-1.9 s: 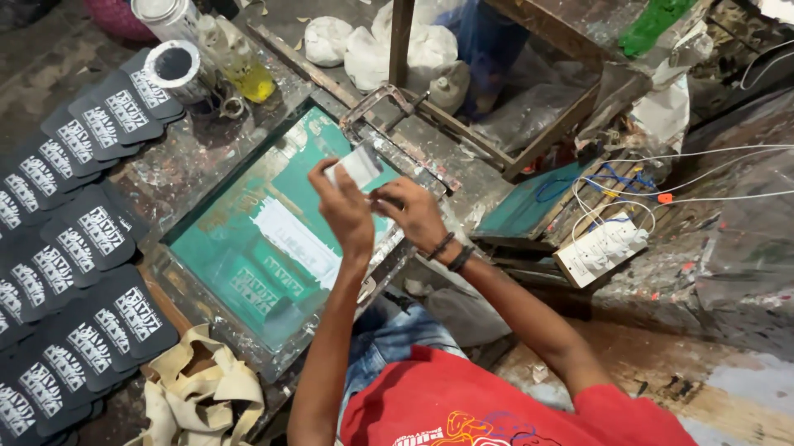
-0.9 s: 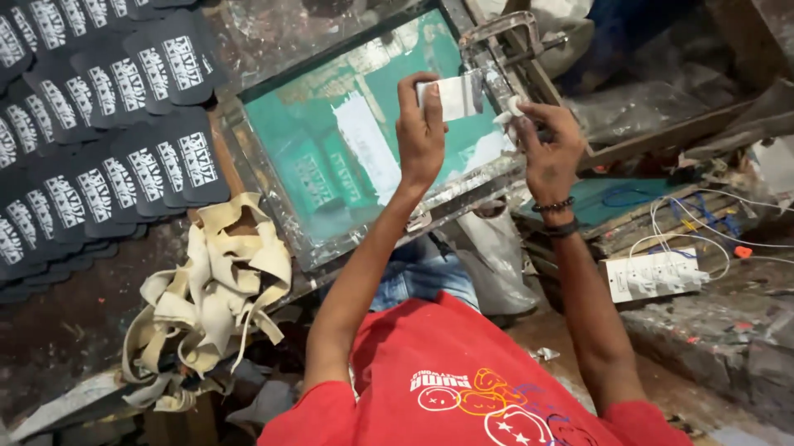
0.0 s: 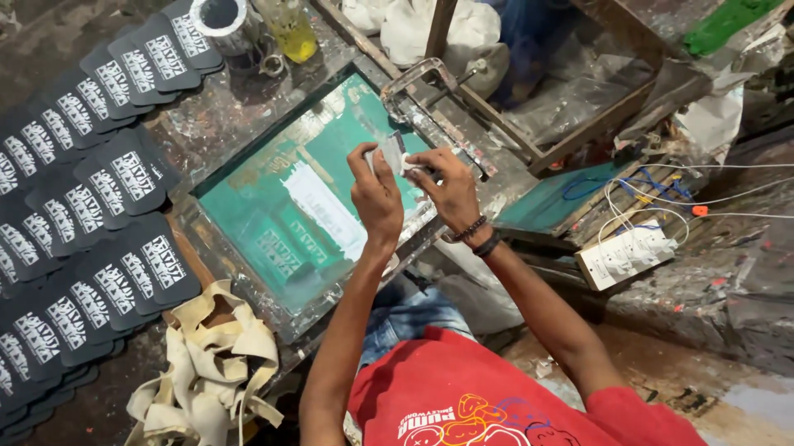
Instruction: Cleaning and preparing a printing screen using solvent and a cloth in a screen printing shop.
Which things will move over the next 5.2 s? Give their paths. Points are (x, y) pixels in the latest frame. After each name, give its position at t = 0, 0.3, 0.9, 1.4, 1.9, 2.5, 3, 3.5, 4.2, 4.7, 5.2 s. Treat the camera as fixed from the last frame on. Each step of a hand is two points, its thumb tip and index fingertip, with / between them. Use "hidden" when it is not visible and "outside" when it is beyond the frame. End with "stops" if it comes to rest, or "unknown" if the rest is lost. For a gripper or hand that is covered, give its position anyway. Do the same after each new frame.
small metal squeegee with dark blade: (387, 155) (383, 156) (379, 145) (401, 151) (410, 161) (402, 166) (419, 165) (398, 166) (410, 201) (430, 219) (431, 233)
small stained white rag: (408, 164) (409, 165) (422, 174) (452, 161) (432, 168) (426, 171) (442, 170) (458, 169) (471, 180) (467, 197) (453, 213)
left hand: (378, 153)/(370, 146) (370, 152)/(365, 145) (354, 148)/(348, 138) (376, 149)/(377, 140) (400, 159)/(393, 150) (391, 161)/(386, 152) (394, 161)/(392, 152) (373, 172)/(382, 170) (384, 191)/(397, 190) (408, 210)/(408, 207) (422, 247)/(439, 241)
right hand: (415, 171)/(411, 159) (409, 176)/(409, 164) (424, 182)/(428, 172) (452, 167)/(460, 156) (436, 171)/(434, 160) (431, 179)/(430, 166) (421, 202)/(420, 192) (465, 174)/(469, 161) (477, 185)/(482, 174) (470, 203)/(473, 189) (466, 218)/(459, 207)

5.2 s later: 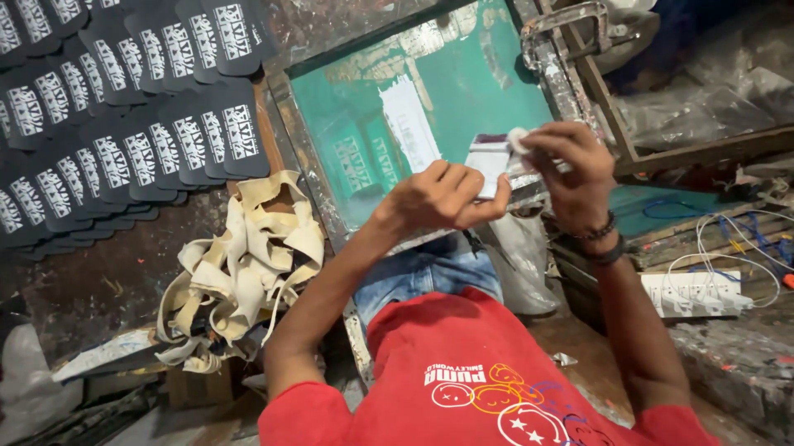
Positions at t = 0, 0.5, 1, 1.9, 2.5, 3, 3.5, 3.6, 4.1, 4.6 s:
small metal squeegee with dark blade: (489, 165) (473, 174) (467, 156) (462, 141) (470, 123) (471, 119) (465, 121) (459, 120) (449, 120) (425, 89)
small stained white rag: (519, 145) (515, 157) (498, 131) (502, 118) (515, 103) (534, 97) (496, 91) (488, 88) (493, 86) (484, 87)
left hand: (476, 180)/(497, 175) (474, 190)/(488, 187) (464, 179)/(481, 173) (460, 154)/(476, 155) (463, 141)/(483, 139) (464, 138)/(485, 141) (459, 143)/(476, 143) (455, 140)/(471, 137) (441, 126)/(462, 129) (417, 105)/(441, 99)
right hand: (533, 153)/(528, 138) (525, 156)/(521, 141) (492, 145)/(489, 123) (481, 125)/(471, 115) (501, 110)/(488, 105) (538, 92)/(526, 73) (490, 107)/(477, 89) (480, 107)/(468, 90) (482, 104)/(471, 96) (472, 106)/(466, 92)

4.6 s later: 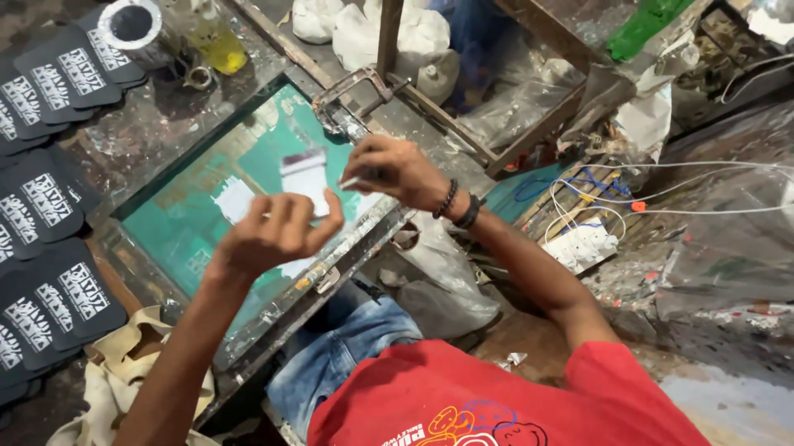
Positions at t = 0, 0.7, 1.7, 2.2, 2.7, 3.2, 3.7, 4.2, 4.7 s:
small metal squeegee with dark blade: (305, 181) (217, 272) (191, 338) (190, 336) (144, 417) (163, 428) (186, 391) (199, 374) (177, 397)
small stained white rag: (351, 183) (353, 171) (359, 158) (353, 164) (382, 163) stops
bundle of cream cloth strips: (136, 382) (136, 382) (136, 382) (136, 382) (136, 382) (176, 376) (208, 381) (233, 363) (216, 380)
left hand: (300, 196)/(321, 188) (211, 283)/(197, 287) (181, 334)/(169, 341) (176, 342)/(161, 349) (124, 440)/(110, 445) outside (167, 394)/(164, 396) (186, 379)/(179, 383) (181, 380)/(170, 387)
right hand: (353, 189)/(345, 178) (357, 180)/(352, 171) (361, 168)/(352, 149) (355, 164)/(344, 145) (303, 265)/(285, 247) (248, 351)/(206, 303) (225, 339)/(214, 312) (209, 327)/(204, 328) (185, 348)/(174, 341)

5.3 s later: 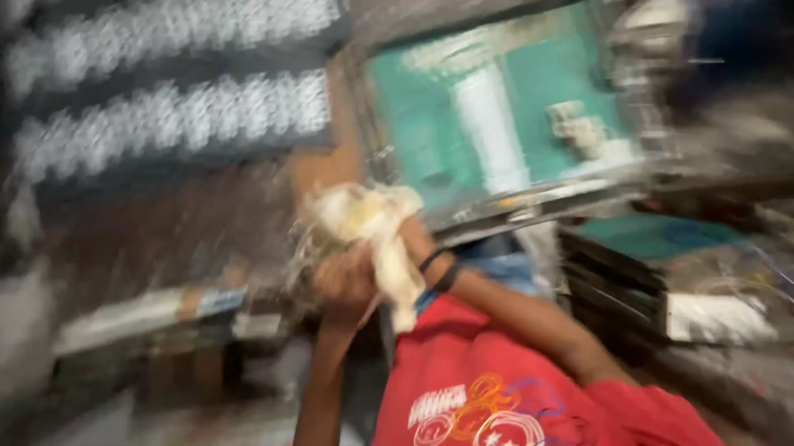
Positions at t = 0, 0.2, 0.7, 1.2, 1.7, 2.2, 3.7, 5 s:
small metal squeegee with dark blade: (363, 249) (379, 247) (363, 233) (309, 263) (333, 255) (299, 271) (351, 259) (270, 255)
bundle of cream cloth strips: (366, 235) (398, 220) (363, 247) (352, 248) (347, 249) (346, 262) (371, 270) (313, 237)
left hand: (374, 257)/(361, 245) (391, 245)/(377, 240) (354, 248)/(343, 242) (305, 274)/(295, 279) (342, 279)/(326, 282) (287, 263)/(280, 263) (341, 252)/(328, 235) (239, 277)/(246, 262)
right hand: (378, 228)/(371, 229) (377, 245)/(369, 245) (421, 194)/(406, 185) (370, 218)/(356, 205) (335, 230)/(336, 214) (331, 242)/(334, 211) (370, 248)/(367, 226) (341, 221)/(330, 197)

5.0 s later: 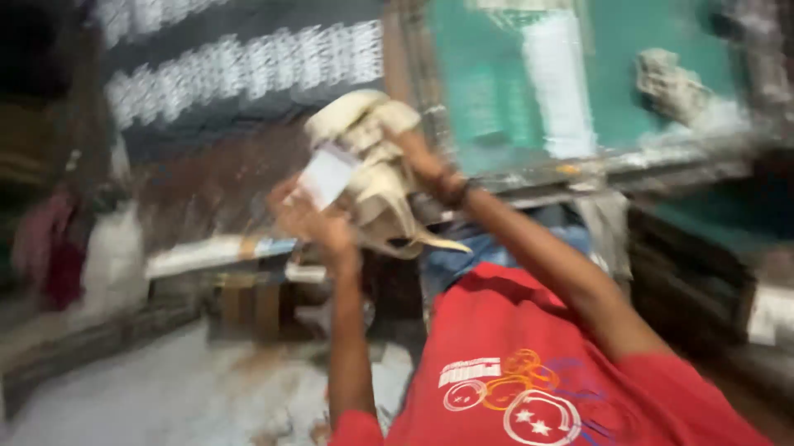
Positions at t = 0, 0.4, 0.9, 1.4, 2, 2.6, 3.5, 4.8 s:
small metal squeegee with dark blade: (326, 177) (382, 155) (371, 156) (368, 167) (382, 166) (384, 152) (389, 170) (374, 161)
bundle of cream cloth strips: (370, 161) (408, 163) (406, 161) (413, 157) (401, 164) (365, 151) (379, 172) (382, 151)
left hand: (297, 195)/(303, 183) (357, 166)/(360, 159) (354, 167)/(350, 163) (350, 177)/(347, 171) (365, 176)/(362, 171) (395, 169)/(380, 159) (392, 175)/(382, 174) (348, 168)/(352, 164)
right hand: (394, 153)/(384, 128) (449, 118)/(422, 113) (450, 136)/(423, 130) (438, 125)/(445, 99) (444, 167)/(451, 139) (409, 149)/(408, 124) (409, 161)/(414, 146) (452, 149)/(442, 114)

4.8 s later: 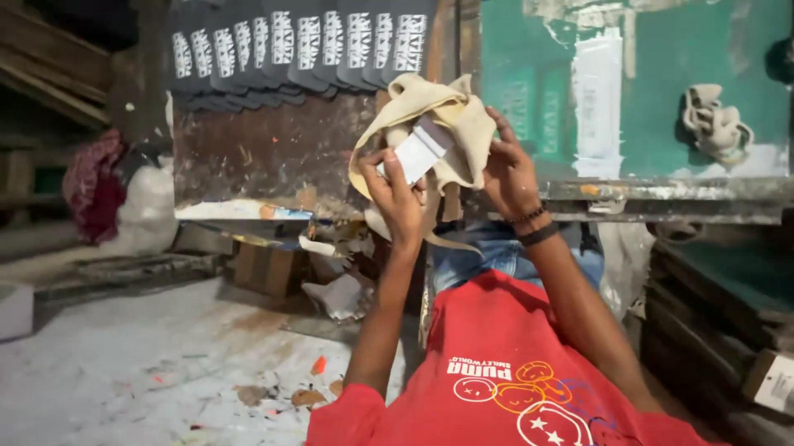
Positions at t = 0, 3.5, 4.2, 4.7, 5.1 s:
small metal squeegee with dark blade: (416, 152) hidden (427, 147) (432, 124) (432, 124)
small stained white rag: (716, 125) (716, 125) (756, 89) (780, 66) (746, 77)
bundle of cream cloth strips: (424, 142) (449, 170) (415, 148) stops
right hand: (494, 142)/(486, 106) (399, 186)/(378, 170) (711, 76)/(706, 45) (758, 93)/(750, 70) (743, 86)/(747, 70)

